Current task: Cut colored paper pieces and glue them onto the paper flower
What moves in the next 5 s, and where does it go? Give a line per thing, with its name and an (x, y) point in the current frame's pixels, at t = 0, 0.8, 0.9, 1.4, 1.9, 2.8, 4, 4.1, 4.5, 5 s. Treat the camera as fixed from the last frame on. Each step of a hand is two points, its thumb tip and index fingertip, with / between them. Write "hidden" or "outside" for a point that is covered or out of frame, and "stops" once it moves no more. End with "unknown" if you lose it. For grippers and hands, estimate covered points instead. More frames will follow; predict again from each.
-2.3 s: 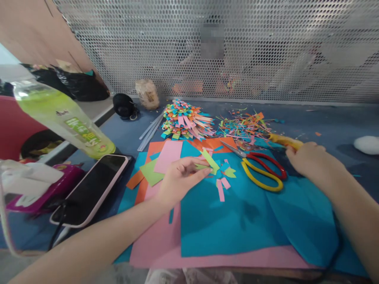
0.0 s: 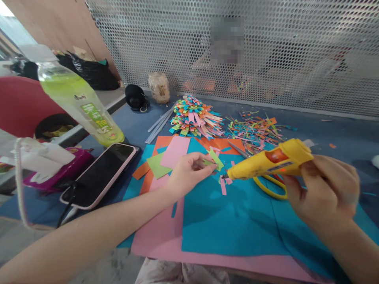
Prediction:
yellow hot glue gun: (275, 161) (275, 161) (275, 161) (272, 165) (261, 162) (304, 158) stops
multicolored paper flower with ribbon strips: (221, 172) (221, 172) (221, 171) (220, 168) (210, 149) (226, 172) (242, 187) (242, 188) (243, 197) (242, 195)
left hand: (217, 165)/(214, 165) (218, 166)/(214, 164) (217, 165)/(214, 164) (217, 162)/(211, 161) (204, 147)/(202, 146) (222, 167)/(217, 166) (226, 191)/(237, 174) (227, 192)/(235, 174) (232, 205)/(240, 187) (231, 201)/(239, 189)
right hand: (279, 172)/(303, 164) (283, 171)/(305, 166) (283, 171)/(300, 166) (285, 173)/(281, 173) (274, 172)/(276, 166) (261, 160)/(267, 143) (251, 188)/(248, 189) (252, 190)/(248, 191) (256, 196)/(246, 193) (253, 195)/(245, 193)

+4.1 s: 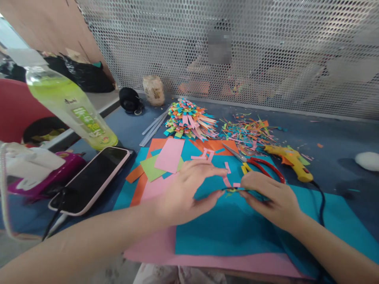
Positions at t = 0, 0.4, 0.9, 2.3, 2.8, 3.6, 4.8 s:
multicolored paper flower with ribbon strips: (233, 189) (234, 197) (233, 195) (232, 192) (232, 190) (231, 191) (229, 191)
left hand: (219, 193)/(226, 175) (223, 206)/(230, 188) (222, 201)/(229, 190) (220, 194)/(224, 177) (221, 193)/(222, 170) (220, 193)/(224, 173) (218, 180)/(219, 167)

